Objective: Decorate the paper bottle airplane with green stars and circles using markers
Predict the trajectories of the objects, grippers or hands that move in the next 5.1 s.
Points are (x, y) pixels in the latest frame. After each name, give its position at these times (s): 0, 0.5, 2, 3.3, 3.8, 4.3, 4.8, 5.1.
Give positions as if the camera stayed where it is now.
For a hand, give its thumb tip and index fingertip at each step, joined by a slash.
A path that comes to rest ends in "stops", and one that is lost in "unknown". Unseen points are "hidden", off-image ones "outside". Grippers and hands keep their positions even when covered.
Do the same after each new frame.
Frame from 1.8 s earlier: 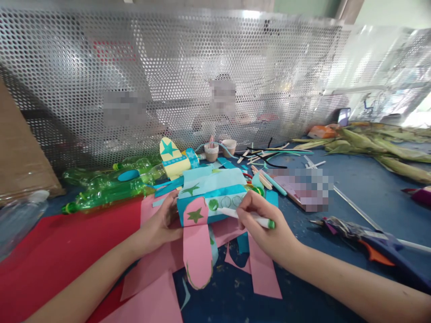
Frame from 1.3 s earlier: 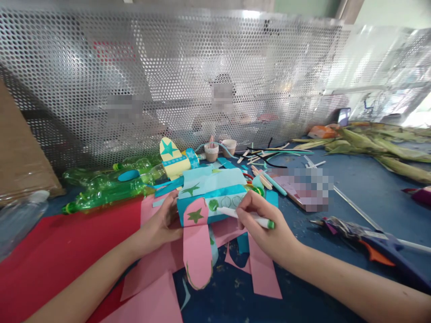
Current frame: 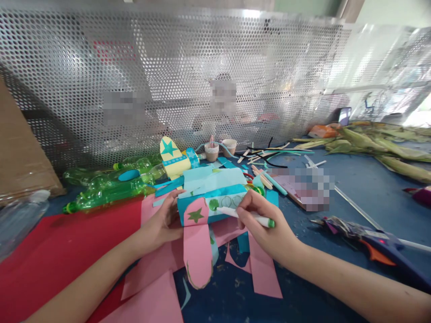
white marker with green end: (245, 216) (248, 214) (258, 207) stops
right hand: (239, 209)/(245, 219) (243, 205)/(249, 216) (242, 193)/(252, 204) (240, 195)/(253, 204) (238, 196)/(252, 205) stops

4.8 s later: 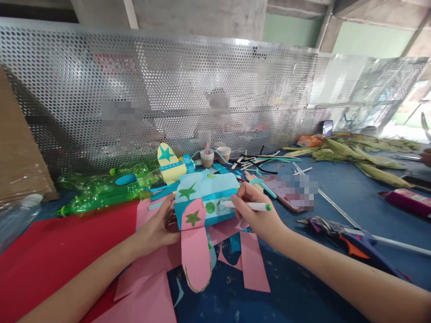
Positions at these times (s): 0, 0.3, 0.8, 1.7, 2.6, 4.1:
right hand: (230, 197)/(243, 206) (229, 198)/(243, 206) (234, 194)/(245, 203) (235, 194)/(245, 202) (236, 192)/(247, 201) (237, 191)/(248, 201)

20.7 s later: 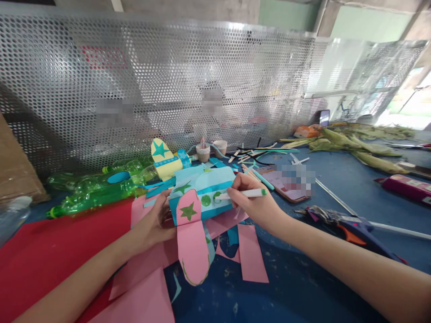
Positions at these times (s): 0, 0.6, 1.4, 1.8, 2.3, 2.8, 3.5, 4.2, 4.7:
right hand: (227, 192)/(239, 197) (229, 193)/(240, 197) (230, 193)/(239, 198) (231, 194)/(241, 198) (234, 194)/(242, 198) (236, 191)/(246, 195) stops

